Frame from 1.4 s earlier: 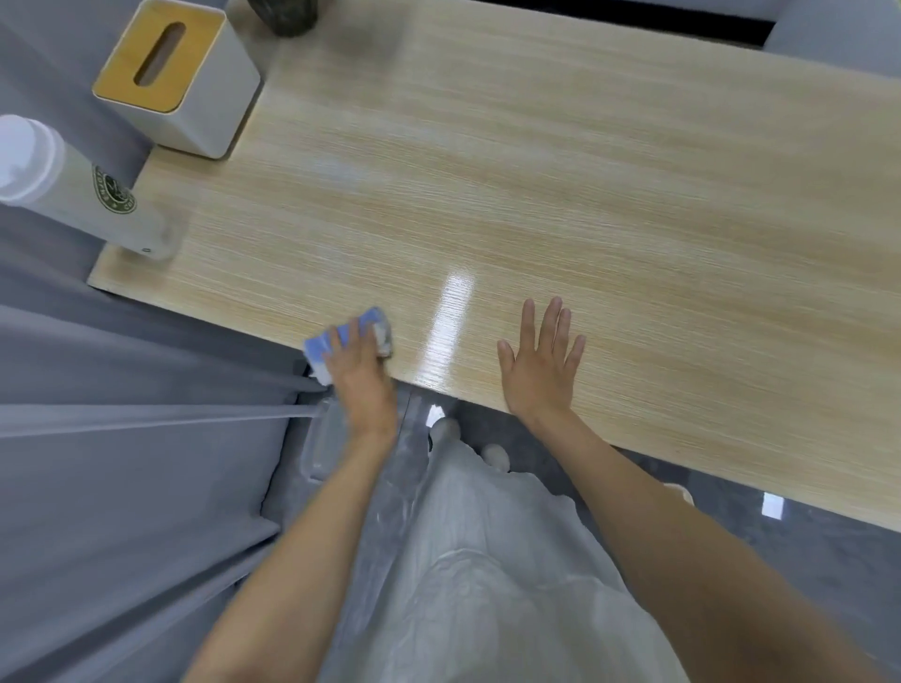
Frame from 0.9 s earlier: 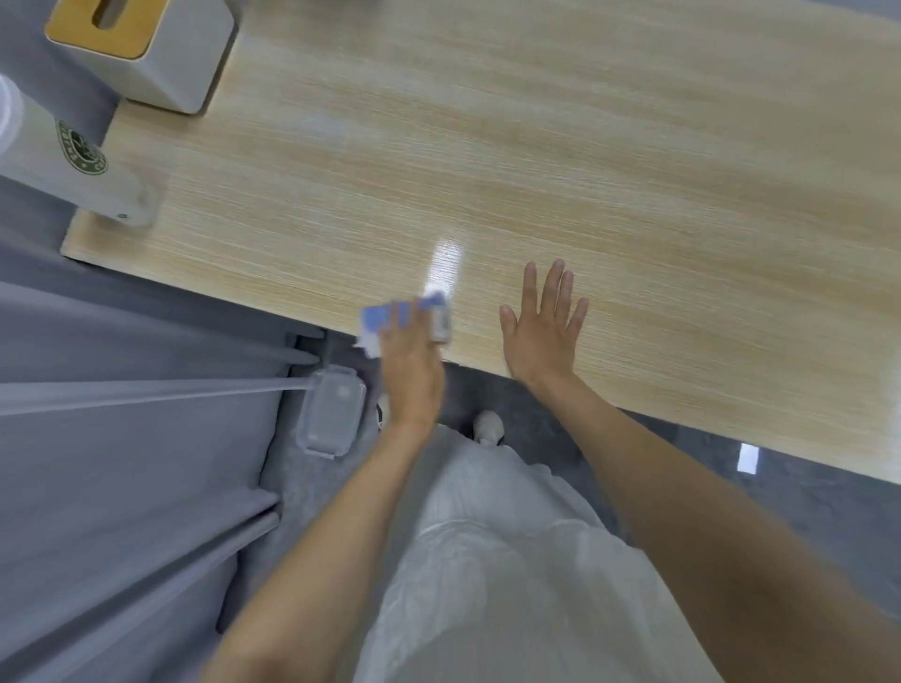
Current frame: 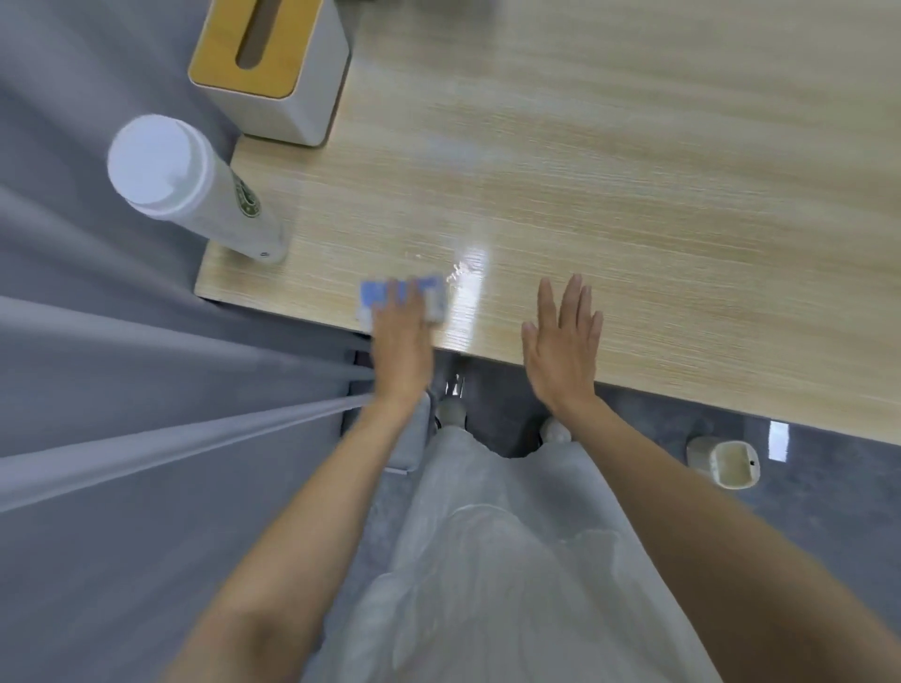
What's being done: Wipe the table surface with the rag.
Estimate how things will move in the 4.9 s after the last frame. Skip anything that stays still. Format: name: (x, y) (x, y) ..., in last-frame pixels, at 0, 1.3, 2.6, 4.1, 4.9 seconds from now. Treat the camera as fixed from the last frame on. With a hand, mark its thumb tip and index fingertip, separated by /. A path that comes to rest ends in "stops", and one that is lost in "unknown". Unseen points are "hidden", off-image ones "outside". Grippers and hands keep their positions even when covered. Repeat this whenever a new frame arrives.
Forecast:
blue and white rag: (403, 300) (411, 193) (427, 98) (483, 9) (573, 60)
left hand: (409, 323)/(414, 283) (408, 209)/(429, 179) (442, 108)/(453, 102) (472, 18)/(468, 19) (560, 63)/(570, 53)
right hand: (534, 319)/(552, 280) (516, 292)/(535, 256) (559, 175)/(565, 134) (584, 72)/(596, 41) (622, 71)/(628, 40)

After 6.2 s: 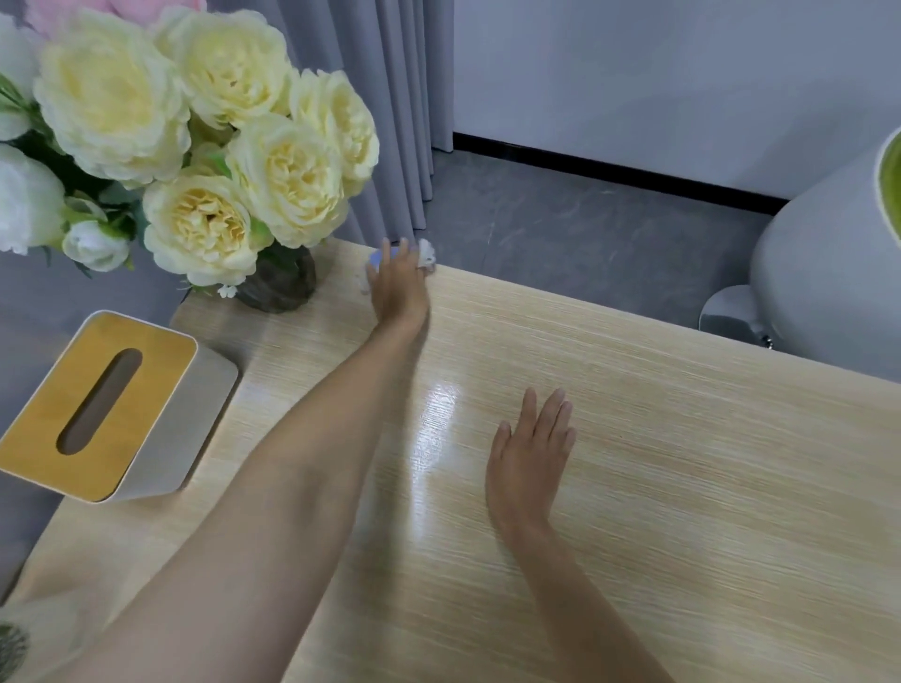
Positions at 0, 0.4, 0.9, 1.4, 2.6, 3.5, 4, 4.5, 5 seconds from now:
blue and white rag: (403, 259) (440, 356) (322, 577) outside outside outside outside outside outside
white lidded cup: (31, 641) (31, 641) (31, 641) (31, 641) (31, 641) (31, 641) (94, 590) (312, 505) (314, 526)
left hand: (411, 263)/(415, 253) (437, 356)/(452, 336) (359, 490)/(381, 468) outside outside outside (79, 659)/(59, 592) (281, 569)/(271, 499) (156, 652)/(159, 639)
right hand: (511, 423)/(535, 394) (511, 429)/(538, 391) (444, 555)/(469, 500) outside/(346, 676) outside outside/(72, 605) outside/(102, 564) (270, 575)/(344, 488) (315, 650)/(377, 573)

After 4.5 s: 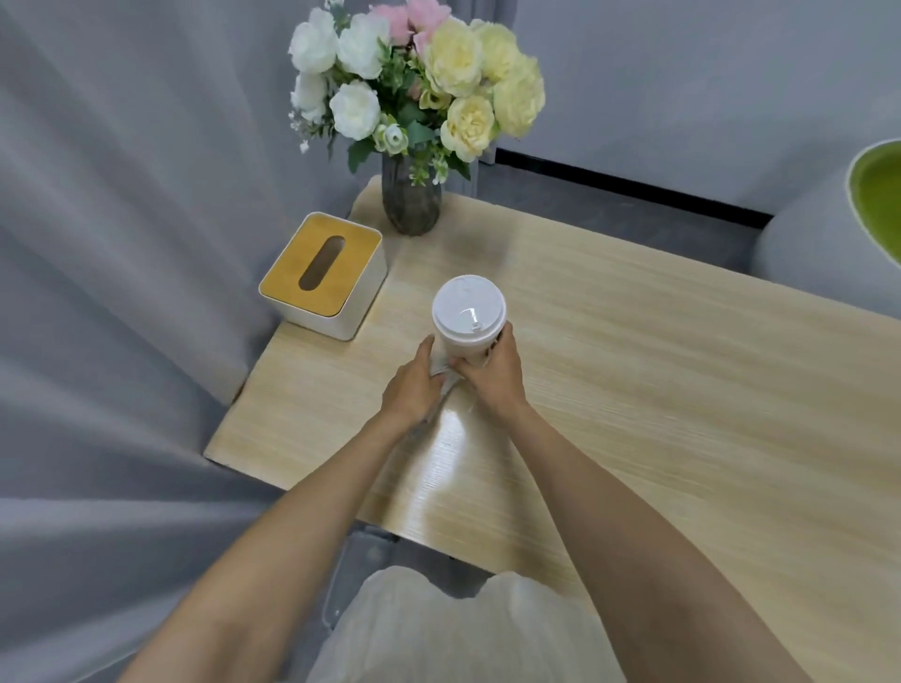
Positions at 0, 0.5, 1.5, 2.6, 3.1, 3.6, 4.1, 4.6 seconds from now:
blue and white rag: (443, 383) (360, 406) (258, 447) (356, 385) (300, 384) (276, 397) stops
white tissue box with yellow wooden lid: (325, 275) (325, 275) (325, 275) (325, 275) (325, 275) (326, 272) (346, 327) (382, 422)
left hand: (440, 372)/(430, 332) (360, 415)/(356, 413) (282, 437)/(275, 440) (334, 415)/(350, 392) (295, 409)/(301, 387) (266, 277)/(269, 284) (273, 331)/(295, 355) (299, 419)/(334, 445)
right hand: (444, 361)/(485, 319) (460, 424)/(500, 381) (383, 487)/(405, 445) (429, 451)/(441, 421) (422, 429)/(414, 417) (336, 306)/(354, 290) (366, 351)/(382, 333) (414, 460)/(418, 437)

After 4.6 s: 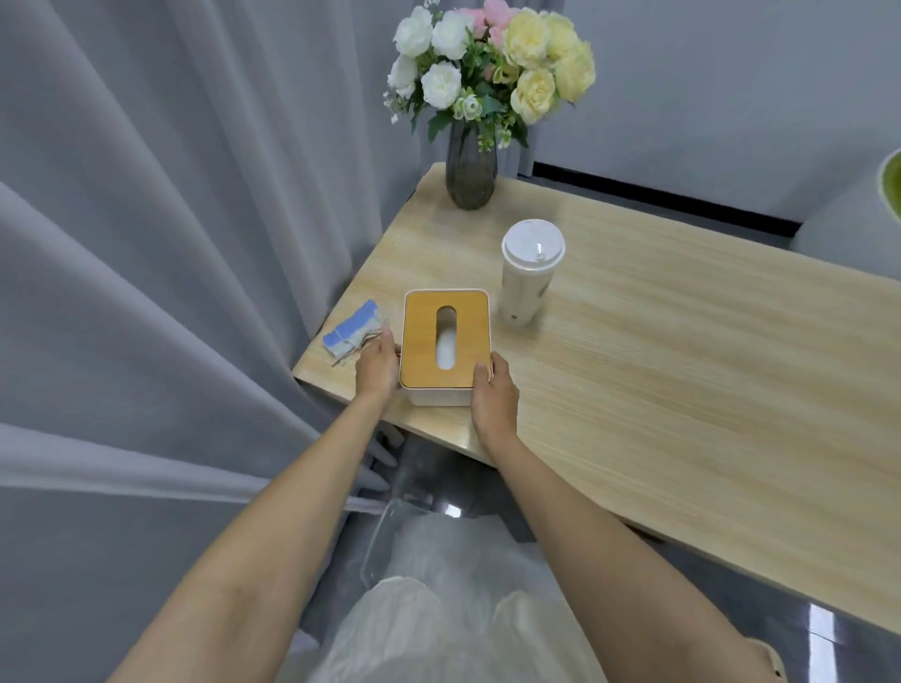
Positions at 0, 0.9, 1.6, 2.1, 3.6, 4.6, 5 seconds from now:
blue and white rag: (353, 332) (353, 332) (357, 325) (399, 348) (514, 291) (488, 298) (420, 299)
white lidded cup: (528, 270) (528, 270) (528, 270) (528, 270) (611, 253) stops
white tissue box with yellow wooden lid: (446, 345) (675, 385) (685, 394) stops
left hand: (384, 327)/(408, 357) (663, 391)/(648, 383) (376, 352)/(362, 329) (383, 367)/(414, 342) (505, 287)/(518, 274) (496, 299)/(502, 286) (438, 294)/(441, 295)
right hand: (478, 362)/(479, 354) (729, 417)/(766, 420) (471, 373)/(485, 349) (453, 339)/(467, 317) (568, 284)/(607, 288) (551, 364)/(570, 342) (546, 393)/(553, 355)

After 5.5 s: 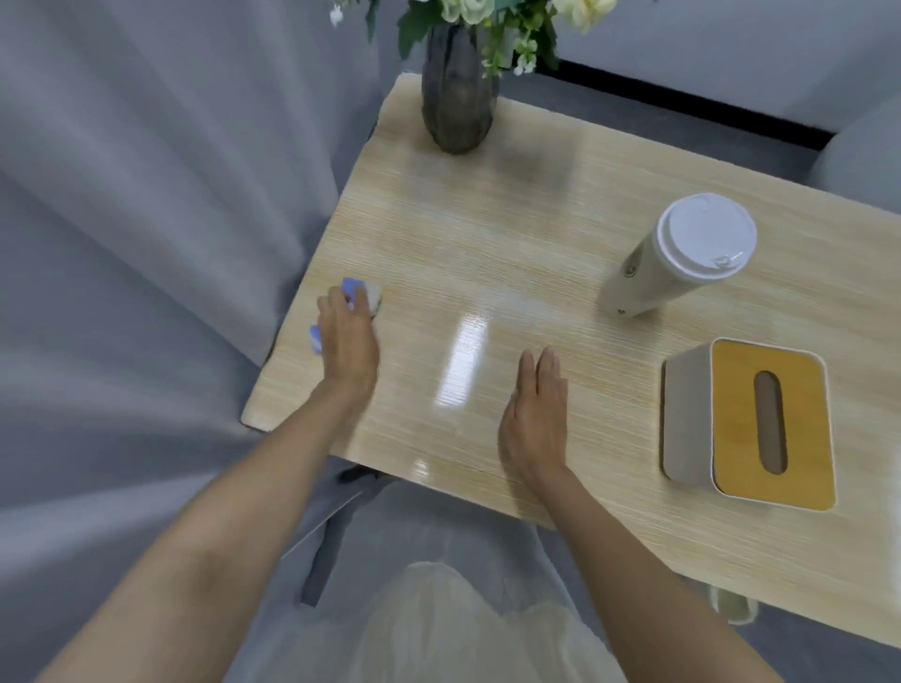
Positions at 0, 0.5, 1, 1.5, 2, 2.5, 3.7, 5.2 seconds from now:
blue and white rag: (346, 310) (357, 290) (418, 267) (483, 272) (487, 296) (472, 336) (480, 366) (515, 399)
left hand: (364, 301)/(364, 303) (394, 291)/(383, 281) (444, 264)/(445, 263) (493, 277)/(503, 263) (476, 308)/(503, 292) (466, 356)/(491, 332) (460, 371)/(492, 381) (502, 363)/(502, 363)
right hand: (529, 396)/(538, 349) (491, 325)/(499, 290) (520, 287)/(532, 255) (531, 301)/(549, 270) (543, 343)/(562, 313) (560, 371)/(567, 326) (551, 373)/(559, 330) (519, 440)/(513, 412)

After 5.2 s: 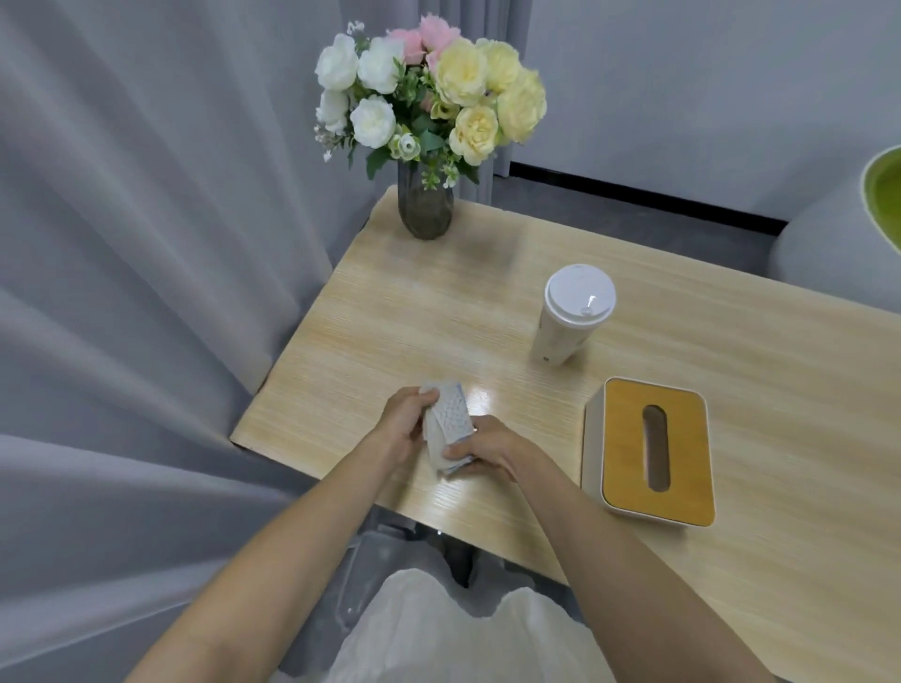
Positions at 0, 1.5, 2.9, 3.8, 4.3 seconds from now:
dark glass vase of flowers: (427, 137) (432, 144) outside outside outside
left hand: (439, 396)/(442, 397) (416, 209)/(407, 191) (569, 78)/(545, 51) (822, 393)/(789, 354) (814, 413)/(791, 380)
right hand: (446, 458)/(449, 439) (423, 215)/(450, 209) (570, 105)/(622, 61) (805, 413)/(864, 393) (799, 431)/(850, 414)

